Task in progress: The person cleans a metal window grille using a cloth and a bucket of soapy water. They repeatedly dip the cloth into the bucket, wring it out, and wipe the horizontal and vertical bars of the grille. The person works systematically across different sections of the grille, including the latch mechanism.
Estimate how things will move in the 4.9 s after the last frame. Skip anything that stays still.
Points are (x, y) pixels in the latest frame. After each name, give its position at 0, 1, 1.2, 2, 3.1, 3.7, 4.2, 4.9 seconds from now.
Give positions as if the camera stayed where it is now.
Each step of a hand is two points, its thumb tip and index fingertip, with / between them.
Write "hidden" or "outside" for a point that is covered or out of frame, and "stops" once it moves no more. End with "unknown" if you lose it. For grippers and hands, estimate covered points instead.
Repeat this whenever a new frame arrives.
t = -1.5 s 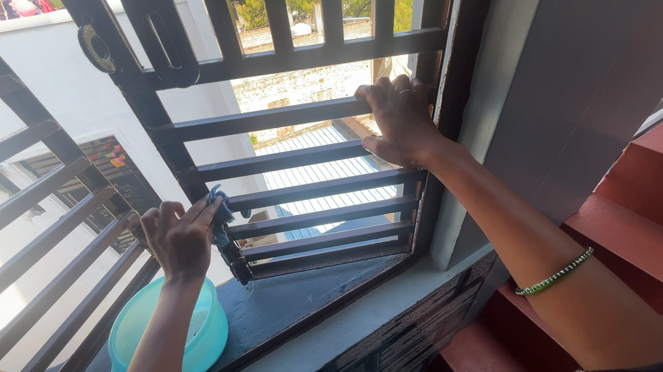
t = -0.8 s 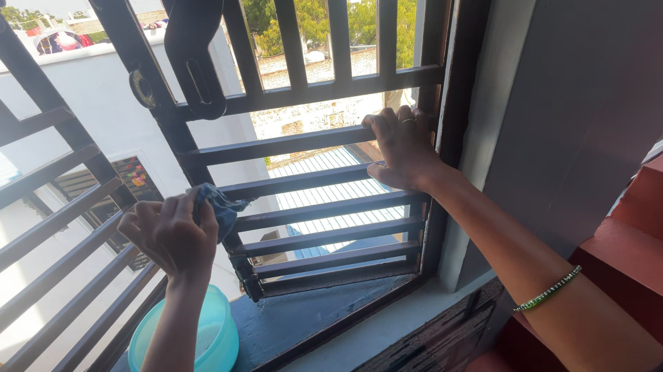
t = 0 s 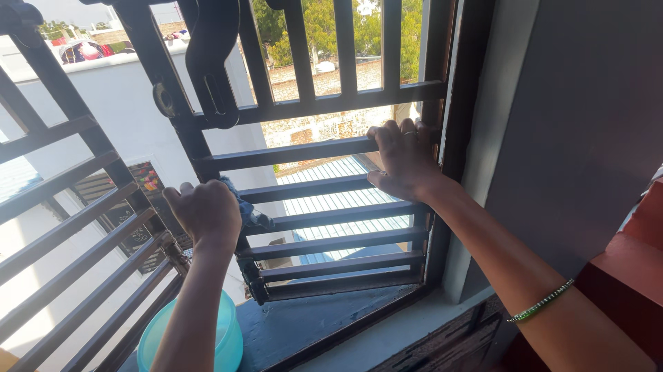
blue cleaning cloth: (241, 210) (242, 164) (219, 174) (242, 186) (240, 242) (366, 205) (237, 242) (279, 252)
left hand: (225, 191)/(223, 206) (224, 143)/(220, 158) (199, 151)/(188, 156) (229, 167)/(216, 168) (235, 229)/(225, 231) (365, 211)/(364, 212) (233, 241)/(222, 238) (299, 243)/(297, 249)

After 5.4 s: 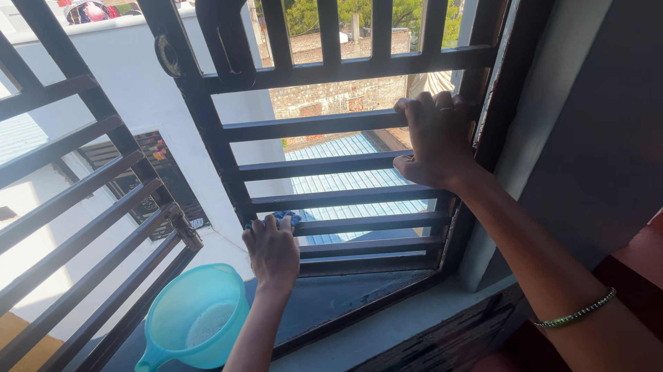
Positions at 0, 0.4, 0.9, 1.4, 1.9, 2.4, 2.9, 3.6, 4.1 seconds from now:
blue cleaning cloth: (284, 221) (398, 213) (380, 230) (387, 231) (394, 232) (392, 234) (391, 236) (357, 256) hidden
left hand: (291, 234)/(287, 221) (419, 224)/(414, 207) (368, 231)/(364, 217) (332, 202)/(326, 194) (334, 208)/(326, 202) (334, 210)/(321, 201) (324, 210)/(310, 204) (303, 207)/(291, 200) (303, 210)/(290, 199)
right hand: (402, 162)/(402, 108) (405, 160)/(401, 106) (376, 231)/(380, 210) (334, 237)/(333, 225) (393, 240)/(390, 223) (282, 244)/(283, 221) (392, 231)/(377, 217) (367, 262)/(363, 252) (280, 256)/(283, 248)

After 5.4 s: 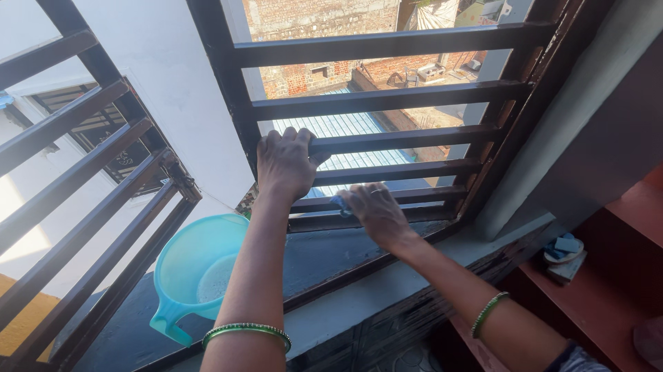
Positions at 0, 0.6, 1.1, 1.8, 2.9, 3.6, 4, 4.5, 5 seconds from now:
blue cleaning cloth: (345, 204) (447, 195) (456, 193) (352, 203) (423, 218) (332, 231) (425, 218) (429, 220) (371, 225)
right hand: (365, 203)/(342, 189) (458, 197)/(450, 187) (468, 188)/(457, 188) (360, 205)/(351, 191) (436, 225)/(422, 210) (339, 226)/(338, 223) (441, 218)/(438, 218) (444, 214)/(440, 215) (384, 222)/(374, 215)

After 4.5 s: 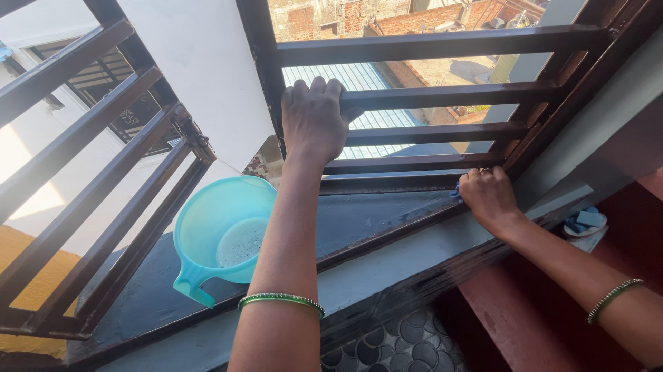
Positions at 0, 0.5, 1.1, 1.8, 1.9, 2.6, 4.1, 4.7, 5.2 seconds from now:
blue cleaning cloth: (458, 191) (397, 194) (329, 189) (329, 187) (329, 189) hidden (355, 149) (297, 161) (306, 156)
left hand: (358, 113)/(338, 99) (356, 112)/(339, 99) (351, 114)/(339, 100) (346, 115)/(338, 99) (345, 115)/(338, 98) (354, 112)/(338, 99) (326, 131)/(307, 119) (291, 159)/(282, 146) (306, 160)/(294, 150)
right hand: (475, 186)/(471, 187) (411, 192)/(401, 184) (314, 188)/(316, 183) (318, 194)/(317, 183) (320, 195)/(316, 184) (325, 207)/(318, 199) (345, 167)/(353, 148) (357, 139)/(356, 118) (361, 141)/(359, 125)

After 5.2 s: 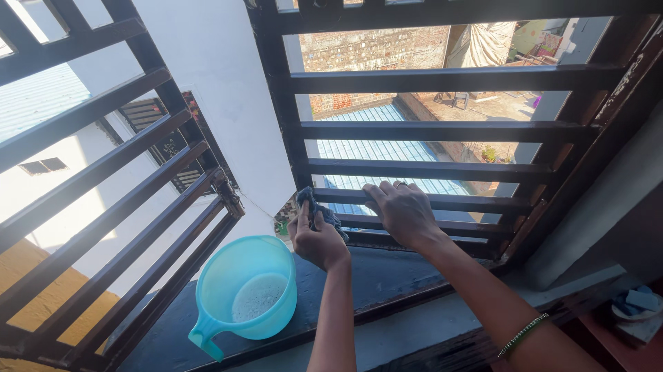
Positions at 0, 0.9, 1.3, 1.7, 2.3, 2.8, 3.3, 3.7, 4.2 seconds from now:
blue cleaning cloth: (318, 214) (321, 227) (329, 223) (275, 227) (253, 302) (239, 303) (224, 300) (240, 302) (247, 306)
left hand: (319, 217)/(308, 207) (311, 233)/(306, 219) (323, 225)/(319, 214) (247, 234)/(246, 224) (206, 309)/(178, 289) (193, 316)/(172, 294) (183, 322)/(168, 298) (180, 318)/(164, 296) (180, 317)/(166, 293)
right hand: (369, 203)/(368, 187) (369, 202)/(373, 186) (364, 210)/(367, 180) (271, 235)/(277, 212) (262, 313)/(244, 316) (252, 305)/(232, 300) (219, 295)/(212, 281) (219, 304)/(218, 292) (249, 321)/(237, 317)

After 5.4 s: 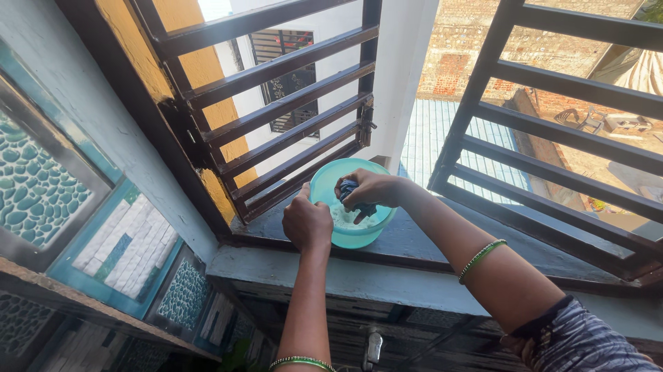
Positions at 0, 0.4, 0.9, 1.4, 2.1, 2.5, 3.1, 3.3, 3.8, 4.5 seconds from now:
blue cleaning cloth: (354, 197) (340, 173) (339, 166) (346, 194) (398, 110) outside outside outside outside hidden
left hand: (313, 204)/(305, 182) (315, 204)/(305, 182) (314, 203)/(306, 182) (307, 205)/(298, 185) (410, 119)/(389, 101) outside outside outside outside outside
right hand: (343, 211)/(339, 201) (321, 167)/(336, 186) (330, 151)/(338, 178) (330, 184)/(334, 181) (410, 85)/(394, 85) outside outside outside unknown

